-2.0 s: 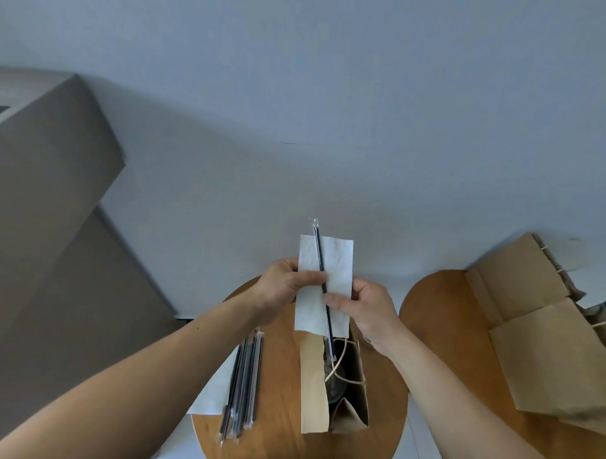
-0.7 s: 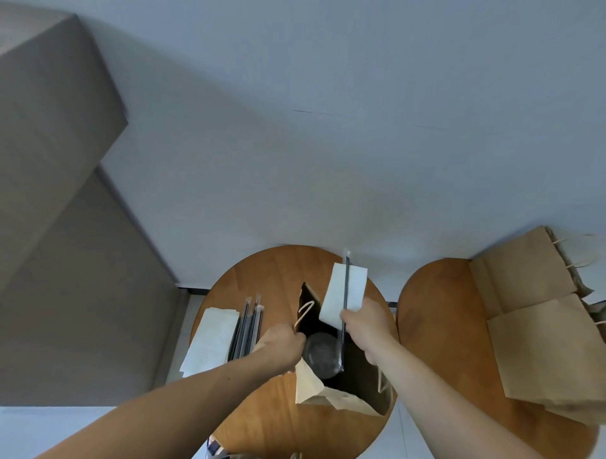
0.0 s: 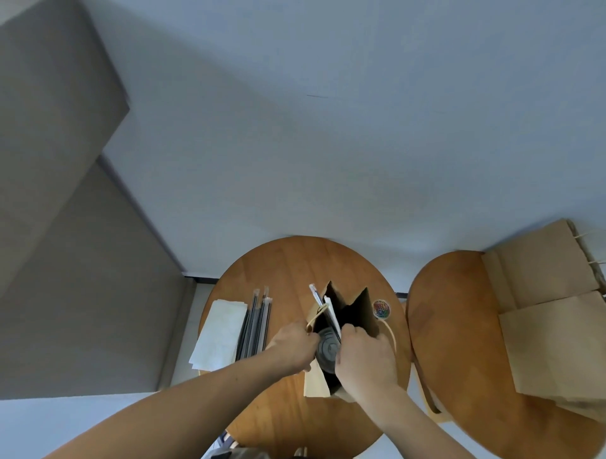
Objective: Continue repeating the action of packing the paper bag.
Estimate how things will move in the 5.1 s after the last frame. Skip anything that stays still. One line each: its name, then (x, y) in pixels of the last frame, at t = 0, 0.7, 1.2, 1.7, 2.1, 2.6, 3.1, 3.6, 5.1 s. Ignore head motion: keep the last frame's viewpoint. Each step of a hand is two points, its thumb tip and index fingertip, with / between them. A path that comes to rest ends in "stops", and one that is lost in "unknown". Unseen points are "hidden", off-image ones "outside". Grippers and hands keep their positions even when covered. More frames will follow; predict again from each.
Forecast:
white napkin with wrapped black straw: (330, 316) (332, 345) (326, 345) (338, 347) hidden hidden hidden hidden hidden
brown paper bag with handles: (336, 350) (347, 355) (340, 348) (350, 352) (342, 355) (345, 356) (347, 360) (342, 356) (353, 345)
left hand: (312, 333)/(310, 342) (311, 334)/(311, 342) (303, 333)/(305, 340) (326, 331)/(320, 328) (341, 337)/(345, 344) (341, 392)/(346, 355) (336, 346)/(333, 353) (330, 325)/(327, 323) (336, 322)/(335, 326)
right hand: (334, 343)/(338, 339) (339, 350)/(334, 351) (330, 344)/(335, 340) (366, 296)/(376, 281) (361, 318)/(355, 333) (361, 346)/(349, 344) (358, 341)/(349, 330) (352, 333)/(362, 340) (385, 310)/(382, 318)

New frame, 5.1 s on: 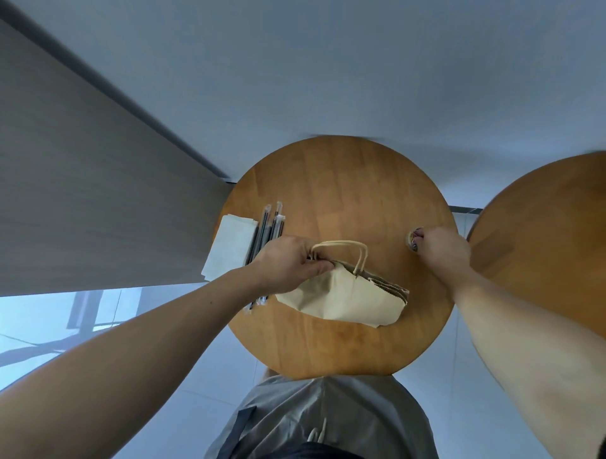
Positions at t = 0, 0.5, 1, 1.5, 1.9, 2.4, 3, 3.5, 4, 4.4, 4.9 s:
brown paper bag with handles: (343, 296) (338, 302) (325, 320) (308, 337) (308, 337) (307, 337) (308, 323) (308, 328) (304, 324) (309, 321) (314, 323)
red paper clip: hidden (419, 223) (362, 260) (358, 245) (348, 230) (357, 328) (342, 282) (334, 288) (333, 277) (338, 279) (339, 282)
left hand: (330, 262)/(331, 266) (327, 265)/(325, 271) (327, 273)/(319, 279) (351, 273)/(354, 249) (339, 233)/(340, 252) (290, 314)/(320, 258) (329, 283)/(324, 282) (331, 288)/(316, 285) (326, 280)/(307, 286) (328, 273)/(325, 272) (330, 278)/(317, 279)
right hand: (430, 242)/(424, 250) (420, 218)/(417, 220) (368, 258)/(372, 259) (353, 233)/(358, 230) (351, 229)/(349, 218) (352, 326)/(359, 323) (341, 281)/(338, 278) (335, 285)/(329, 293) (331, 274)/(334, 276) (336, 274)/(347, 276) (331, 281)/(341, 276)

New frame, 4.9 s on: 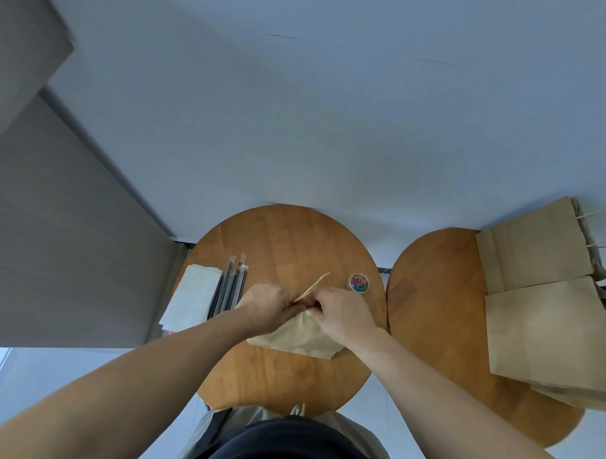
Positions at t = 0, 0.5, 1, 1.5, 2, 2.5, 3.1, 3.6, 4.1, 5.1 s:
brown paper bag with handles: (298, 333) (301, 327) (302, 322) (290, 250) (168, 144) outside outside outside outside outside
red paper clip: (309, 308) (309, 310) (309, 300) (278, 213) outside hidden hidden hidden hidden hidden
left hand: (305, 301)/(292, 306) (272, 310)/(277, 300) (255, 292)/(254, 295) (190, 225)/(192, 240) unknown
right hand: (305, 304)/(311, 301) (331, 326)/(338, 307) (345, 318)/(352, 321) (337, 228)/(342, 233) outside unknown

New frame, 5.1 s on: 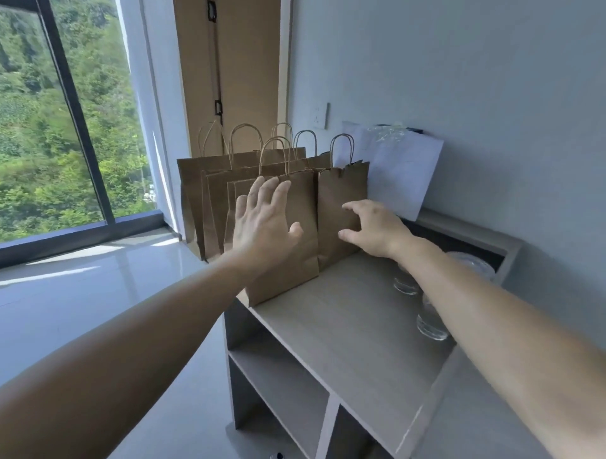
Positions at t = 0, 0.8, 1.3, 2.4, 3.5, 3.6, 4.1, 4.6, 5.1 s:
left hand: (297, 221)/(285, 180) outside outside unknown
right hand: (340, 232)/(344, 205) outside outside unknown

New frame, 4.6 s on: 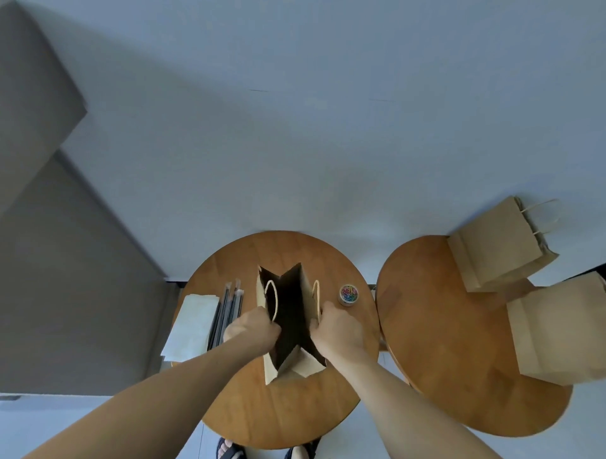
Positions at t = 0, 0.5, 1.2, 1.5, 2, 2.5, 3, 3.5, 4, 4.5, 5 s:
brown paper bag with handles: (290, 324) (301, 317) (281, 315) (281, 315) (281, 315) (281, 315) (281, 315) (281, 315) (281, 315) (281, 315) (301, 325)
clear plastic cup with lid: outside outside outside outside outside outside outside outside (153, 87) (314, 230) (309, 255)
left hand: (271, 320)/(265, 325) (273, 316)/(261, 317) (240, 235)/(227, 201) (133, 159)/(110, 115) outside outside outside outside (32, 49)/(1, 8) (279, 301)/(275, 265) (294, 309)/(282, 315)
right hand: (311, 315)/(319, 316) (315, 322)/(328, 314) (282, 246)/(296, 221) (189, 180)/(208, 150) outside outside outside outside (133, 85)/(163, 16) (300, 234)/(320, 192) (297, 267)/(311, 225)

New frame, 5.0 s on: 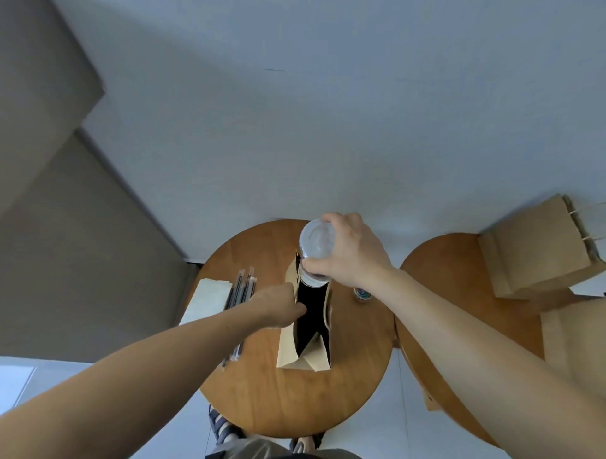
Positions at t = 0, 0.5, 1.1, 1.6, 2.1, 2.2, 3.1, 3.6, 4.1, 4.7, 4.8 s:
brown paper bag with handles: (307, 322) (310, 317) (301, 310) (302, 310) (290, 309) stops
clear plastic cup with lid: (317, 251) (307, 303) (290, 308) (283, 316) (281, 316) (281, 316) hidden hidden hidden hidden hidden
left hand: (301, 304)/(289, 309) (273, 307)/(275, 320) (257, 311)/(260, 313) (263, 308)/(259, 311) (280, 277)/(272, 258) (269, 256)/(261, 243) (179, 303)/(178, 300) (177, 306)/(177, 300) (177, 310)/(177, 305) (185, 301)/(180, 307) (192, 298)/(187, 303)
right hand: (304, 263)/(323, 218) (306, 326)/(301, 277) (280, 329)/(298, 289) (280, 332)/(290, 297) (293, 256)/(300, 253) (277, 239)/(287, 228) (214, 306)/(219, 313) (222, 310)/(222, 321) (223, 306)/(223, 318) (213, 304)/(211, 307) (211, 306)/(210, 309)

